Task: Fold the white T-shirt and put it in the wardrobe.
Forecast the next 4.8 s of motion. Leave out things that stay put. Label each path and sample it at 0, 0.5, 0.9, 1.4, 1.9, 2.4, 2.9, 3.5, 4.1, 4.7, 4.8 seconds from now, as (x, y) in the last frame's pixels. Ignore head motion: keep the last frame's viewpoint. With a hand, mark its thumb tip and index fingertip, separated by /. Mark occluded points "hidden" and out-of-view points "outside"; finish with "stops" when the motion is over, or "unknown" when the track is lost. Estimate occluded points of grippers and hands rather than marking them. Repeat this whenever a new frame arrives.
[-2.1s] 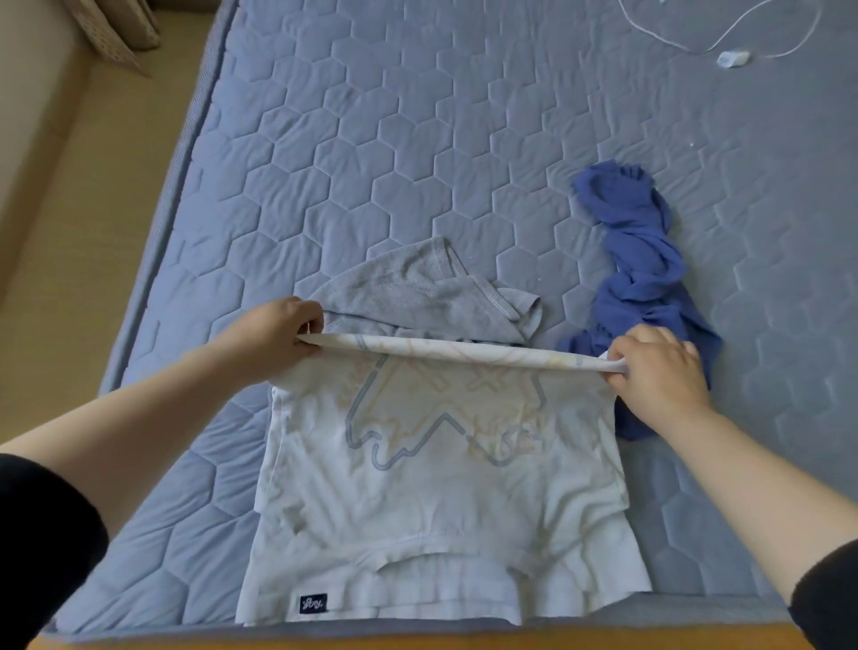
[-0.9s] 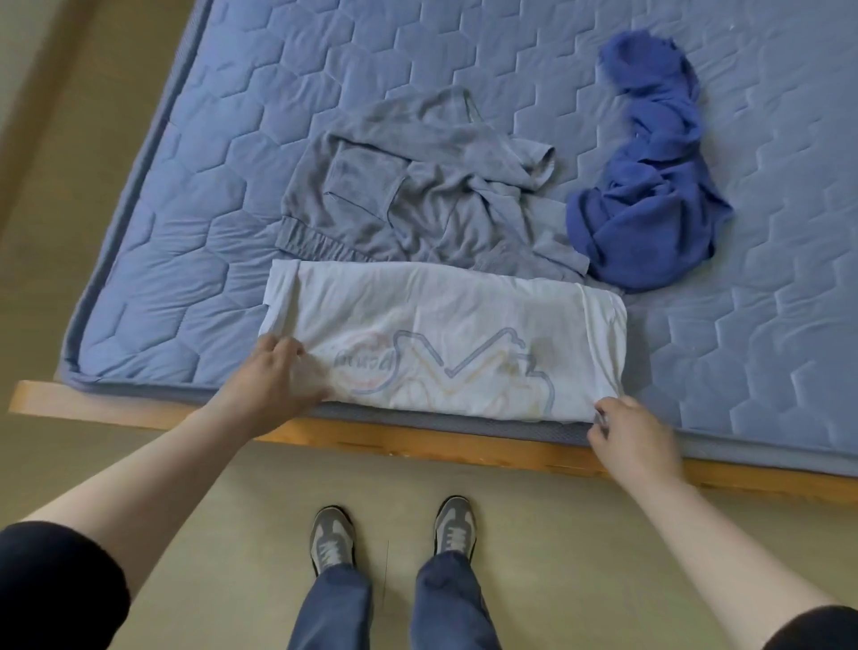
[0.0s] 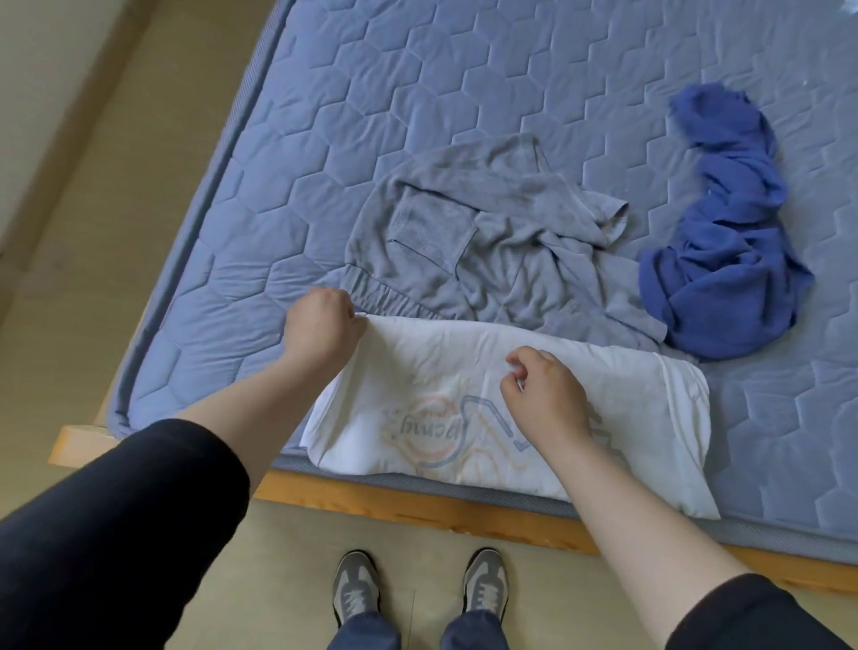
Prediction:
white printed T-shirt: (489, 409) (490, 397) (506, 398) (526, 415) (524, 411) (545, 413) (599, 438) (607, 446) (619, 423) (605, 423) (603, 427)
left hand: (353, 315)/(344, 318) (305, 305)/(308, 313) (382, 315)/(362, 291) (566, 337)/(543, 325) (570, 342)/(548, 338) (648, 353)/(624, 346) (712, 371)/(701, 376) (721, 376)/(664, 361) (744, 382)/(748, 389) (736, 394)/(730, 391) (738, 387)/(738, 396)
right hand: (516, 369)/(510, 353) (512, 372)/(510, 359) (571, 372)/(568, 363) (667, 358)/(674, 362) (720, 364)/(717, 359) (690, 387)/(703, 407) (708, 447)/(709, 446) (710, 467)/(731, 494) (709, 465)/(701, 460) (709, 472)/(697, 494) (710, 475)/(702, 500)

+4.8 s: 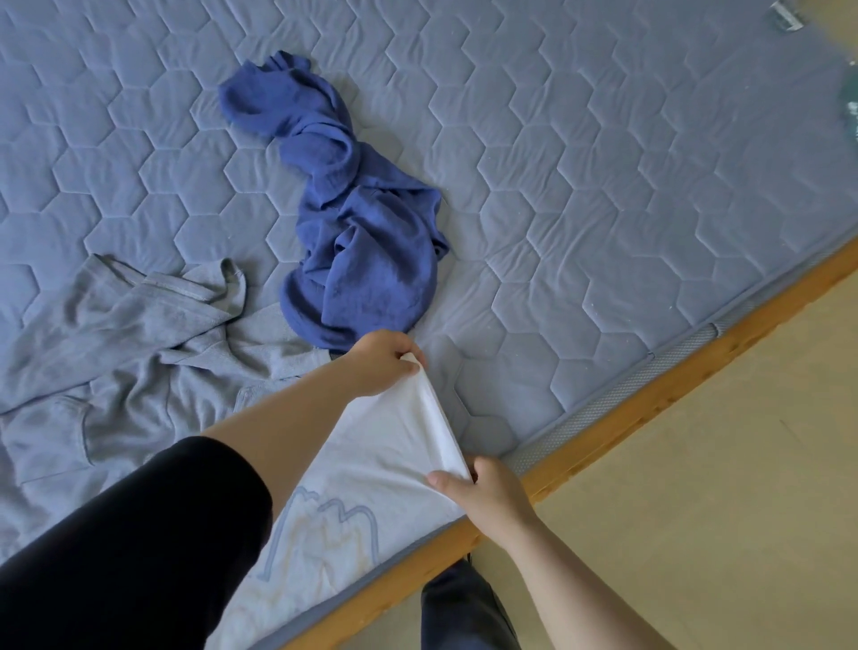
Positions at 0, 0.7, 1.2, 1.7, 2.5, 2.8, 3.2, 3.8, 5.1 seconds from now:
white printed T-shirt: (295, 525) (153, 616) outside outside (108, 625) (98, 640) (116, 632) outside hidden
left hand: (414, 363)/(423, 367) (260, 374)/(283, 362) outside outside outside outside outside outside unknown
right hand: (430, 468)/(454, 480) (315, 529)/(344, 510) outside outside outside (162, 609)/(182, 597) (200, 581)/(215, 583) outside unknown

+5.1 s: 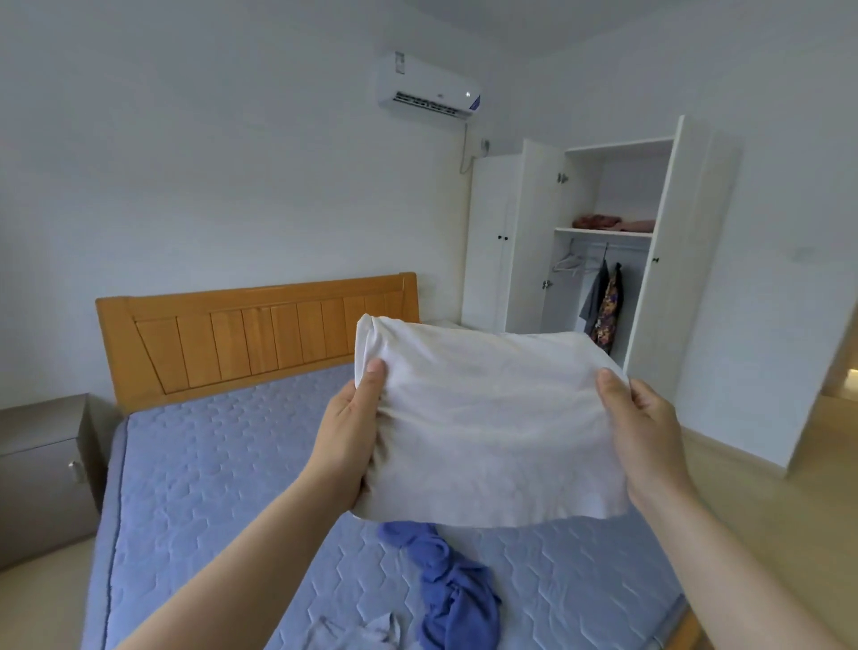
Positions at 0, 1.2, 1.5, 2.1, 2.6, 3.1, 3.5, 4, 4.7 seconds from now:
white printed T-shirt: (489, 422) outside outside outside outside outside outside (823, 289) (737, 285)
left hand: (374, 358)/(398, 379) (775, 340)/(780, 339) (782, 320)/(784, 325) outside outside outside (838, 276)/(843, 277) (773, 269)/(775, 271) (708, 271)/(706, 273)
right hand: (602, 369)/(610, 409) outside outside outside outside outside outside outside (752, 258)/(748, 269)

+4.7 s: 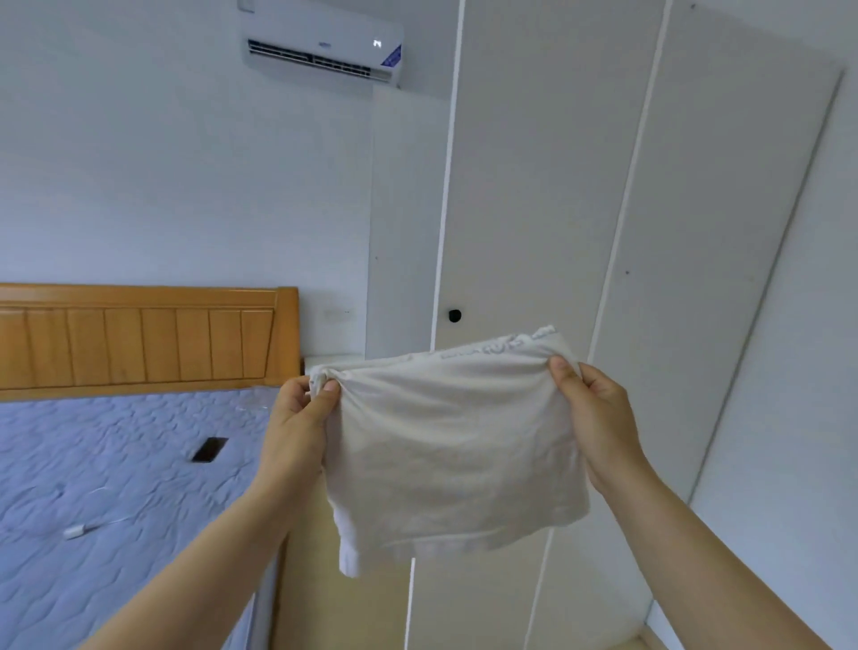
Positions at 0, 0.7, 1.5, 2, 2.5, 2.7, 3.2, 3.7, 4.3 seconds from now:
white printed T-shirt: (453, 449) (296, 361) (309, 307) (358, 284) (425, 268) (447, 263) (486, 254) (512, 253) (518, 254)
left hand: (331, 378)/(337, 386) (199, 320)/(206, 324) (251, 274)/(258, 278) (317, 258)/(322, 265) (394, 246)/(397, 254) (421, 242)/(422, 248) (471, 235)/(469, 240) (496, 227)/(504, 230) (515, 230)/(521, 230)
right hand: (553, 356)/(555, 394) (359, 289)/(364, 313) (359, 269)/(361, 286) (403, 255)/(400, 263) (464, 242)/(460, 253) (482, 235)/(481, 248) (519, 221)/(517, 234) (547, 208)/(549, 219) (551, 210)/(556, 219)

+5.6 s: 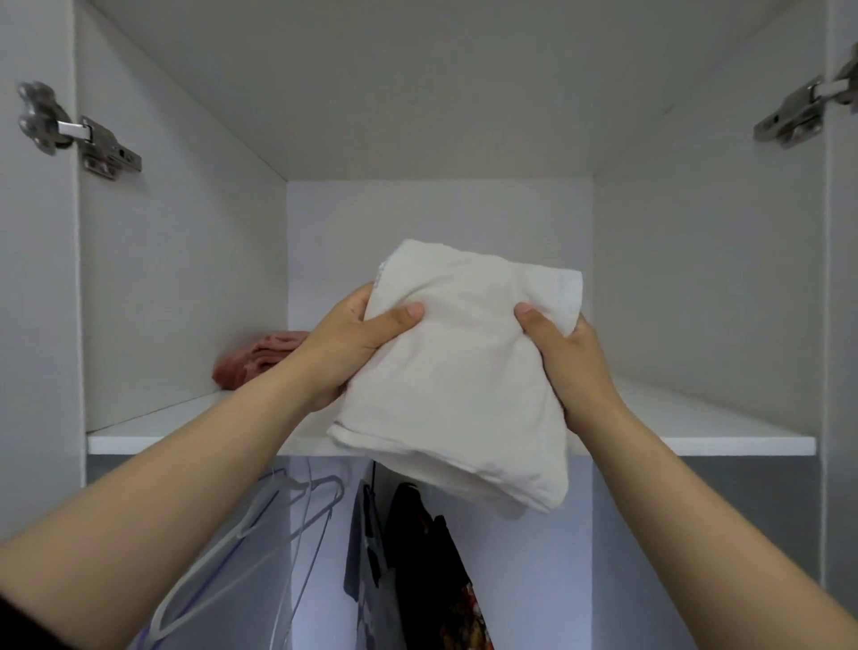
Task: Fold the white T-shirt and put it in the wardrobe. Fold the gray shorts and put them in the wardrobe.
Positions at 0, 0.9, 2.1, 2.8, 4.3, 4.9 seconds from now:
white printed T-shirt: (463, 375) (445, 320) (429, 358) (426, 358) (471, 377) hidden
left hand: (420, 305)/(420, 292) (423, 291)/(414, 280) (423, 349)/(404, 346) (416, 360)/(396, 347) outside unknown
right hand: (521, 305)/(519, 296) (468, 276)/(466, 271) (448, 343)/(462, 320) (437, 349)/(445, 355) outside unknown

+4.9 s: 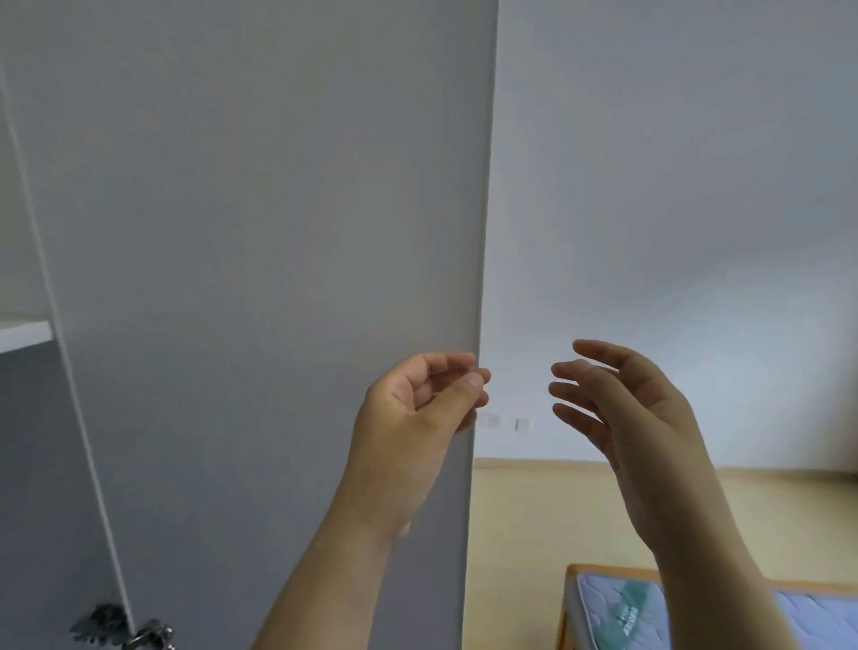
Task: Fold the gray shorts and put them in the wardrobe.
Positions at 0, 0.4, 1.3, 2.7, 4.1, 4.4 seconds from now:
left hand: (477, 378)/(477, 363) (549, 483)/(561, 465) outside (681, 361)/(684, 356) (654, 320)/(658, 319) (671, 319)/(675, 318)
right hand: (574, 368)/(573, 342) (690, 508)/(687, 475) outside (717, 369)/(720, 363) (675, 329)/(678, 327) (688, 327)/(694, 326)

